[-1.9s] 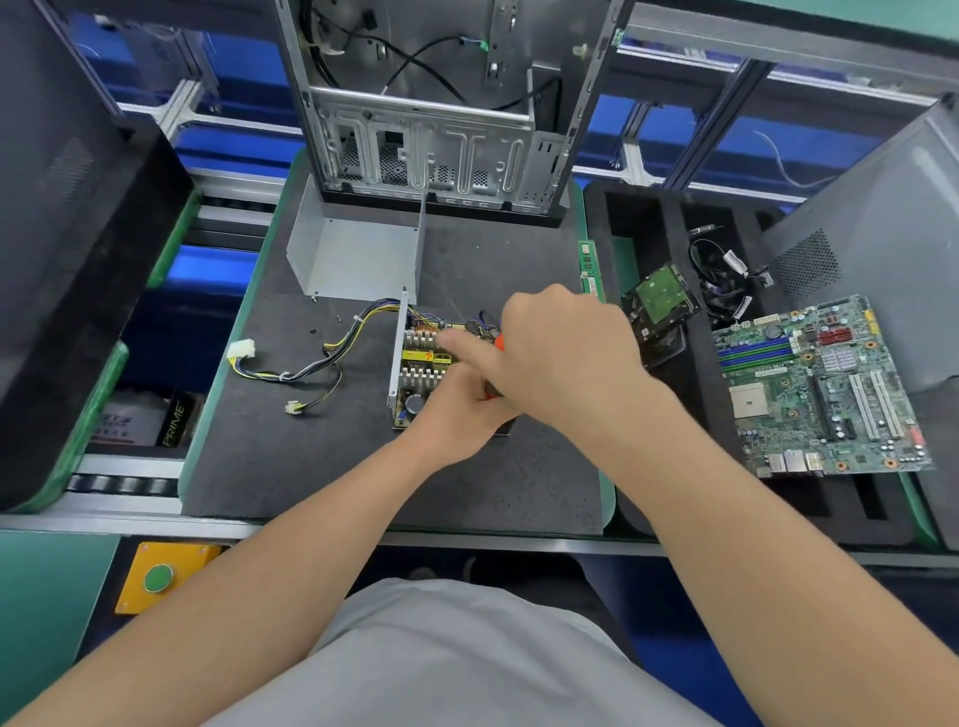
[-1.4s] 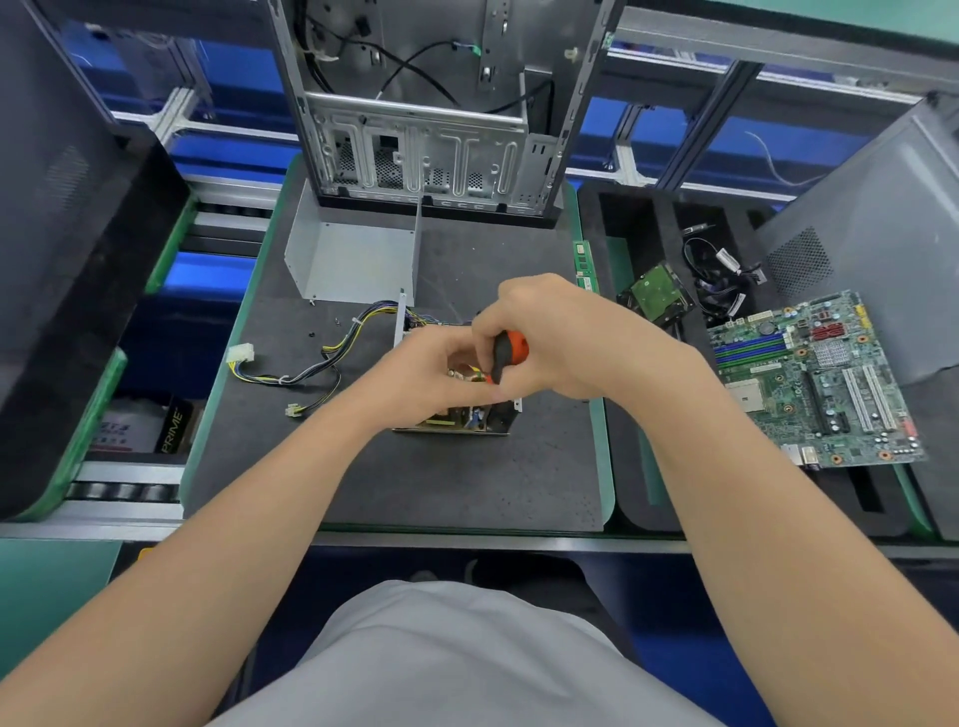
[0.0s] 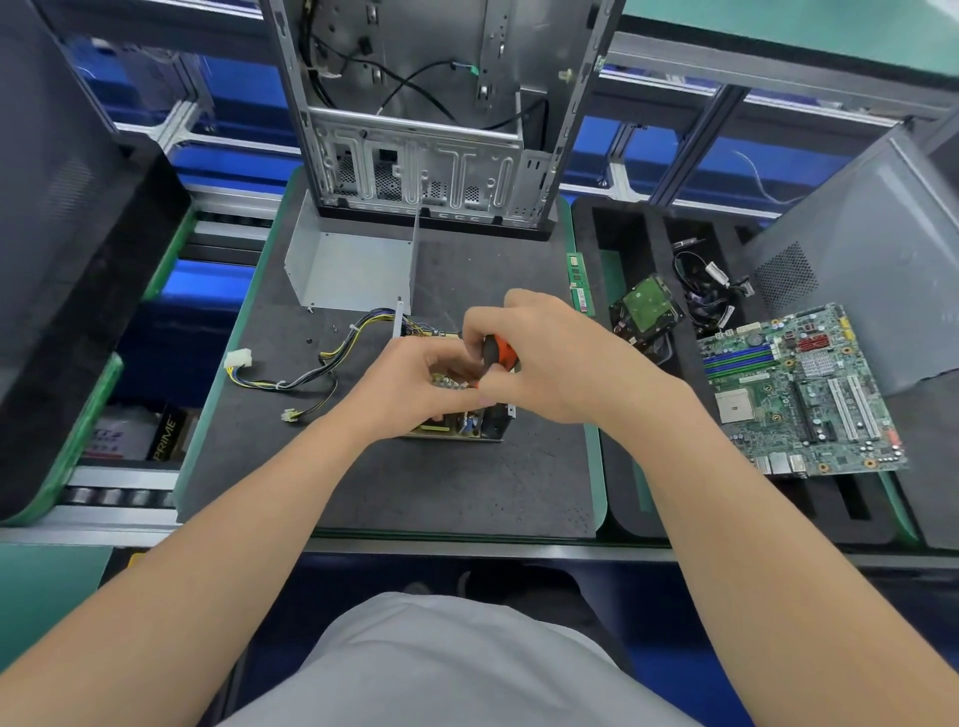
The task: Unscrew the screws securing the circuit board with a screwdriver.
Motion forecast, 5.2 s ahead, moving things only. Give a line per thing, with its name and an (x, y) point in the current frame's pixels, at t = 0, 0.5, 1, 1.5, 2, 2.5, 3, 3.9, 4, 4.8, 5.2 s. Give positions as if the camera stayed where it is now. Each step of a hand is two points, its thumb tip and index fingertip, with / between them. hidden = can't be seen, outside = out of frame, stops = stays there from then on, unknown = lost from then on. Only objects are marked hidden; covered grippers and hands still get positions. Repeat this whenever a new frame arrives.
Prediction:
orange and black screwdriver: (496, 357) (493, 351) (493, 359) (493, 360) (498, 359) (493, 357) (493, 378) (515, 375) (518, 376) (514, 379) (496, 375)
small screw: hidden hidden hidden hidden hidden hidden hidden hidden hidden (454, 428) (319, 318)
left hand: (495, 390)/(497, 372) (492, 397)/(498, 370) (489, 398)/(489, 381) (498, 411)/(496, 374) (497, 402)/(492, 386) (495, 404)/(497, 376) (500, 403)/(503, 378) (470, 417)/(501, 395) (479, 436)/(494, 407) (453, 424)/(453, 424) (319, 322)/(313, 319)
right hand: (488, 372)/(477, 358) (467, 338)/(494, 330) (488, 370)/(468, 352) (477, 374)/(483, 357) (471, 367)/(496, 339) (483, 383)/(481, 357) (458, 339)/(511, 333) (502, 359)/(521, 341) (511, 358)/(526, 341) (508, 355)/(526, 339) (500, 352)/(511, 339)

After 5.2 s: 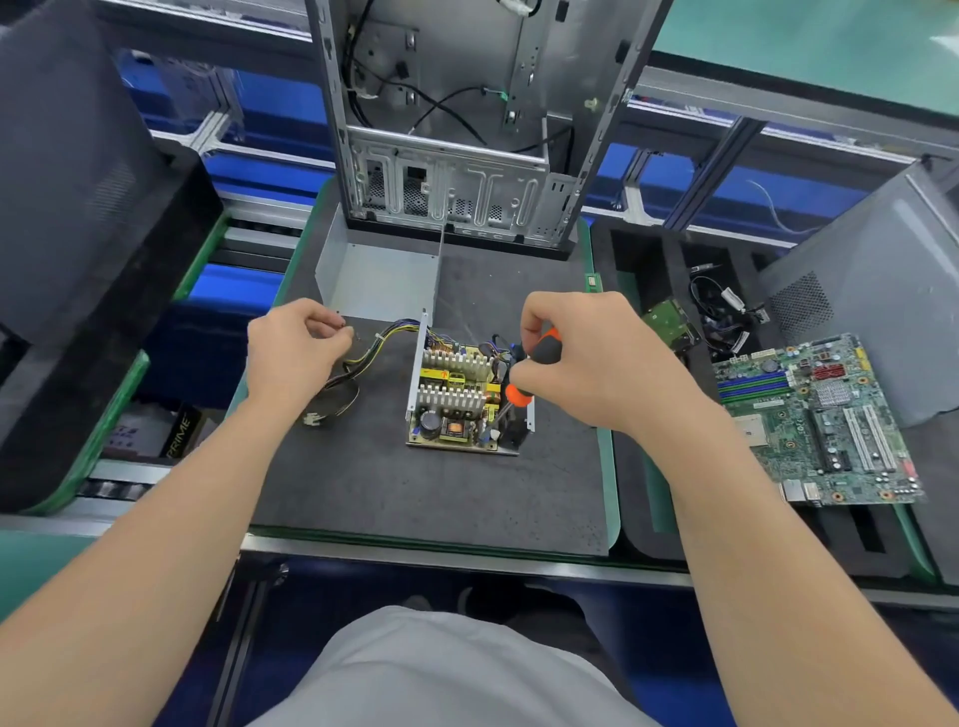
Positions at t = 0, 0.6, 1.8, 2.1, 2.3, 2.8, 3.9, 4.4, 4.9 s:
orange and black screwdriver: (521, 388) (519, 372) (528, 347) (460, 282) (450, 315) (447, 331) (446, 342) (507, 319) (578, 348)
open power supply with circuit board and wires: (466, 394) (466, 394) (486, 411) (486, 410) (489, 412) (486, 414) (496, 423) (498, 426) (491, 420)
left hand: (346, 329)/(340, 326) (345, 327)/(348, 329) (463, 358)/(451, 330) (447, 381)/(424, 345) (453, 383)/(431, 384) (573, 432)/(528, 418) (523, 471)/(545, 439) (467, 466)/(507, 448) (406, 382)/(452, 401)
right hand: (526, 366)/(538, 353) (519, 354)/(534, 343) (503, 325)/(552, 334) (444, 309)/(447, 285) (458, 330)/(436, 325) (454, 350)/(452, 344) (466, 383)/(450, 362) (502, 362)/(510, 347) (546, 381)/(553, 338)

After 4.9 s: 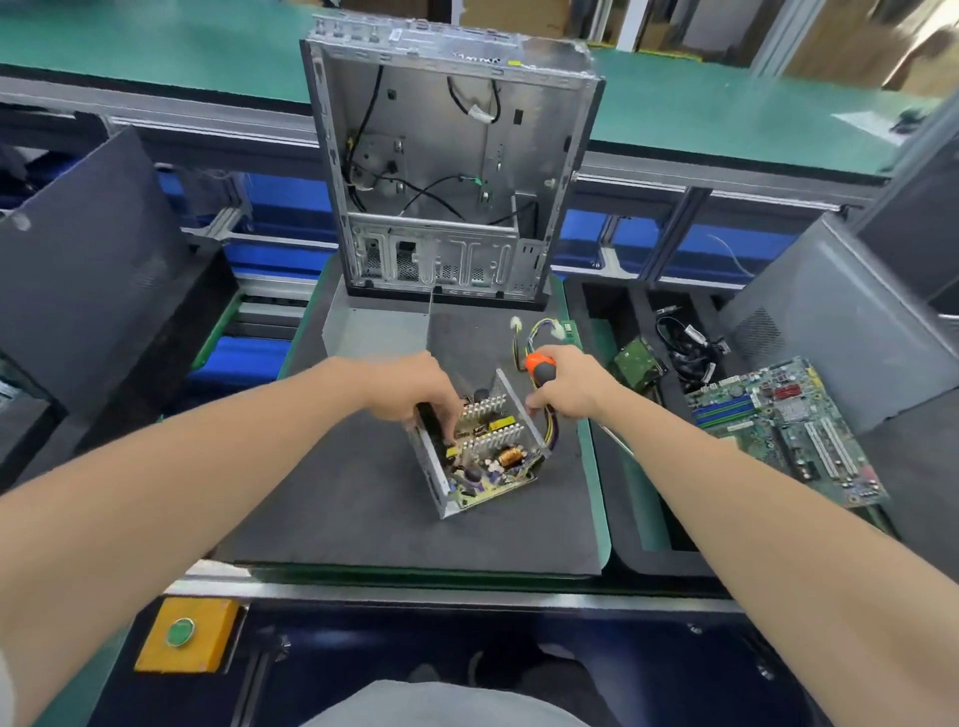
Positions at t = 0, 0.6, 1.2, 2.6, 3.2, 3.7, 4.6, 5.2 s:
orange and black screwdriver: (554, 381) (562, 421) (497, 364) (453, 403) (451, 404) (449, 401) (445, 405) (437, 391)
left hand: (404, 420)/(445, 435) (437, 432)/(441, 430) (448, 454)/(436, 433) (446, 453)/(465, 404) (445, 454)/(464, 409) (435, 443)/(443, 423) (468, 432)/(469, 443) (468, 426)/(485, 435)
right hand: (529, 412)/(532, 374) (523, 398)/(536, 391) (475, 327)/(509, 350) (435, 391)/(450, 397) (431, 394)/(448, 398) (431, 415)/(441, 382) (465, 422)/(446, 428) (433, 410)/(435, 393)

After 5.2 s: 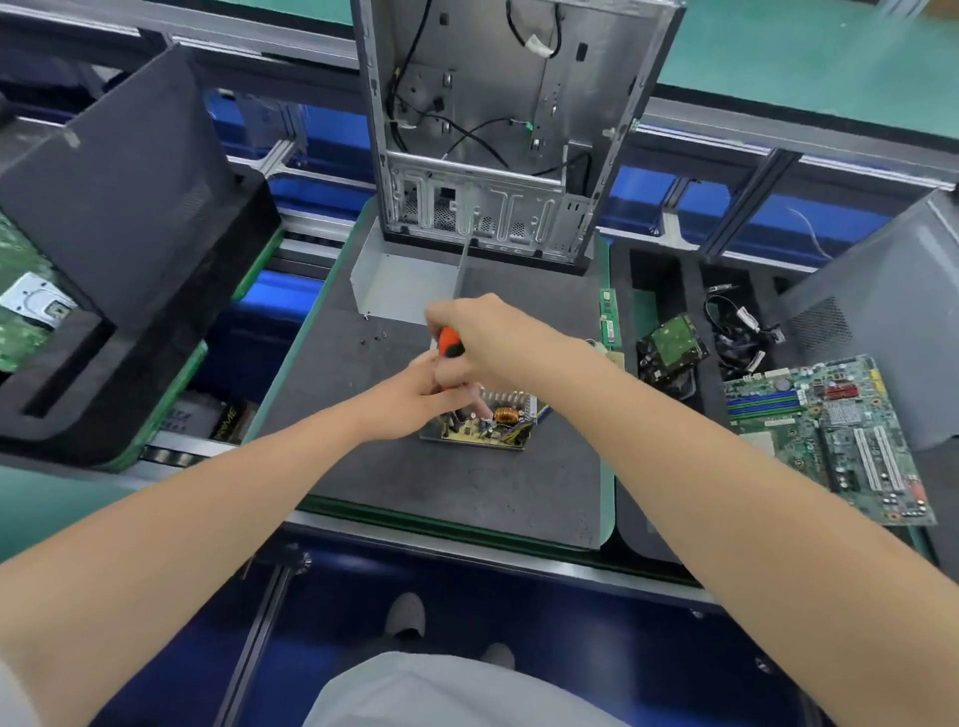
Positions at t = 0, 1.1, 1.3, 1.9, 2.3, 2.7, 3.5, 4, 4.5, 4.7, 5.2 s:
orange and black screwdriver: (451, 348) (447, 359) (448, 358) (452, 356) (444, 346) (453, 358) (461, 364) (456, 357) (449, 361) (445, 357) (449, 367)
left hand: (480, 386)/(497, 398) (467, 388)/(483, 405) (465, 391)/(464, 414) (472, 392)/(489, 399) (462, 389)/(479, 380) (472, 395)/(482, 406) (467, 397)/(478, 396) (465, 396)/(480, 394) (467, 390)/(479, 383) (468, 395)/(478, 393) (467, 402)/(470, 403)
right hand: (445, 367)/(449, 349) (441, 370)/(439, 361) (430, 322)/(466, 337) (442, 373)/(451, 354) (427, 347)/(453, 347) (448, 375)/(452, 358) (455, 376)/(456, 362) (458, 378)/(450, 363) (425, 327)/(475, 337) (433, 359)/(455, 347) (437, 389)/(441, 377)

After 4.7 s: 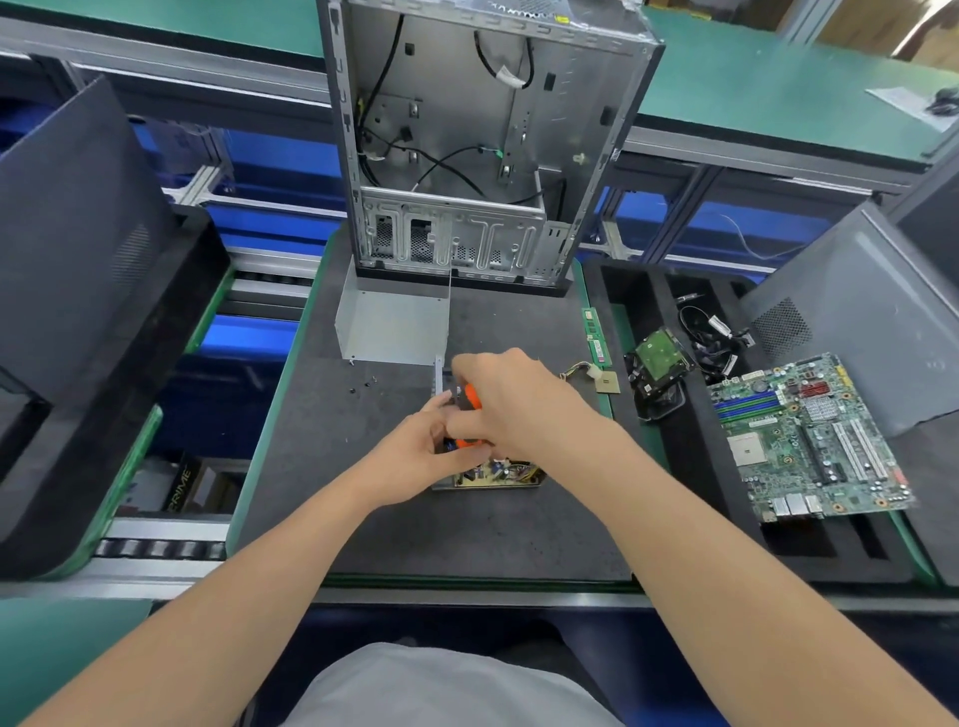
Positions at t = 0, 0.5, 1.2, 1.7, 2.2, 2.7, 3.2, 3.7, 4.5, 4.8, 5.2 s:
left hand: (494, 446)/(499, 440) (493, 454)/(494, 453) (487, 448)/(487, 445) (491, 455)/(495, 445) (487, 454)/(492, 450) (489, 451)/(494, 443) (489, 446)/(491, 430) (469, 464)/(496, 432) (458, 463)/(489, 434) stops
right hand: (454, 413)/(477, 398) (469, 448)/(471, 434) (481, 447)/(467, 435) (457, 402)/(479, 397) (472, 439)/(471, 435) (470, 419)/(467, 408) (440, 396)/(486, 383) (475, 428)/(463, 421) (473, 428)/(468, 418) stops

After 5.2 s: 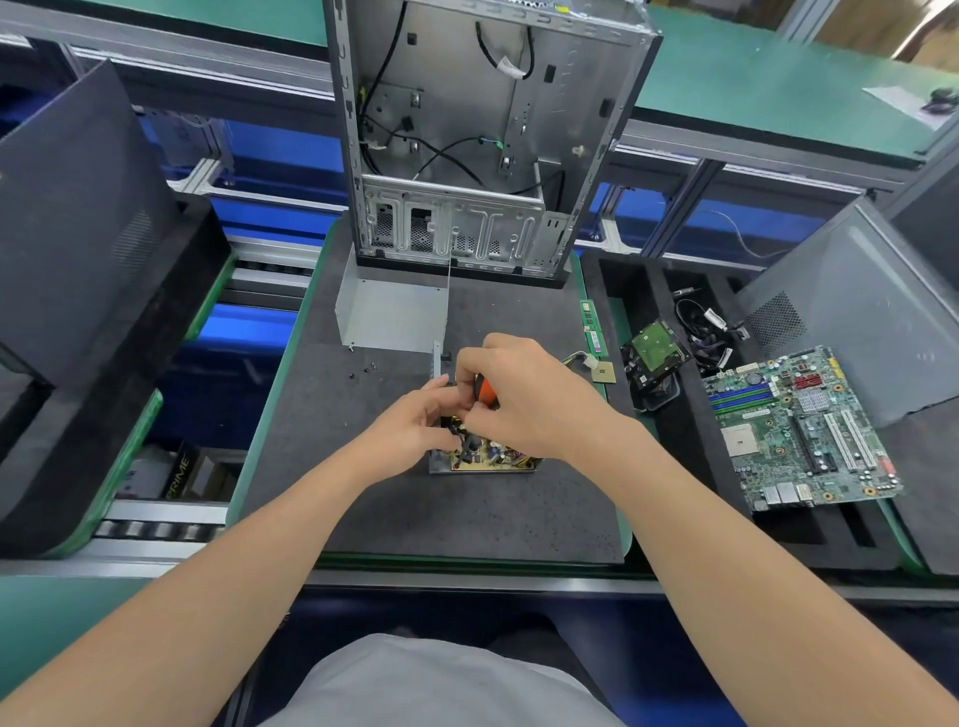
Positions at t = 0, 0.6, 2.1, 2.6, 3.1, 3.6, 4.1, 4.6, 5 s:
orange and black screwdriver: (482, 393) (468, 403) (466, 389) (463, 390) (468, 398) (456, 393) (472, 387) (473, 396) (472, 396)
left hand: (459, 442)/(493, 410) (478, 439)/(491, 426) (483, 427)/(487, 410) (476, 430)/(483, 425) (482, 430)/(475, 426) (483, 436)/(477, 430) (437, 446)/(482, 411) (452, 443)/(479, 413) (450, 442)/(480, 409)
right hand: (474, 406)/(469, 396) (479, 415)/(452, 394) (469, 403)/(462, 396) (437, 392)/(471, 377) (469, 418)/(464, 420) (445, 379)/(456, 376) (468, 403)/(459, 403) (469, 409)/(456, 409) (467, 409)/(456, 410)

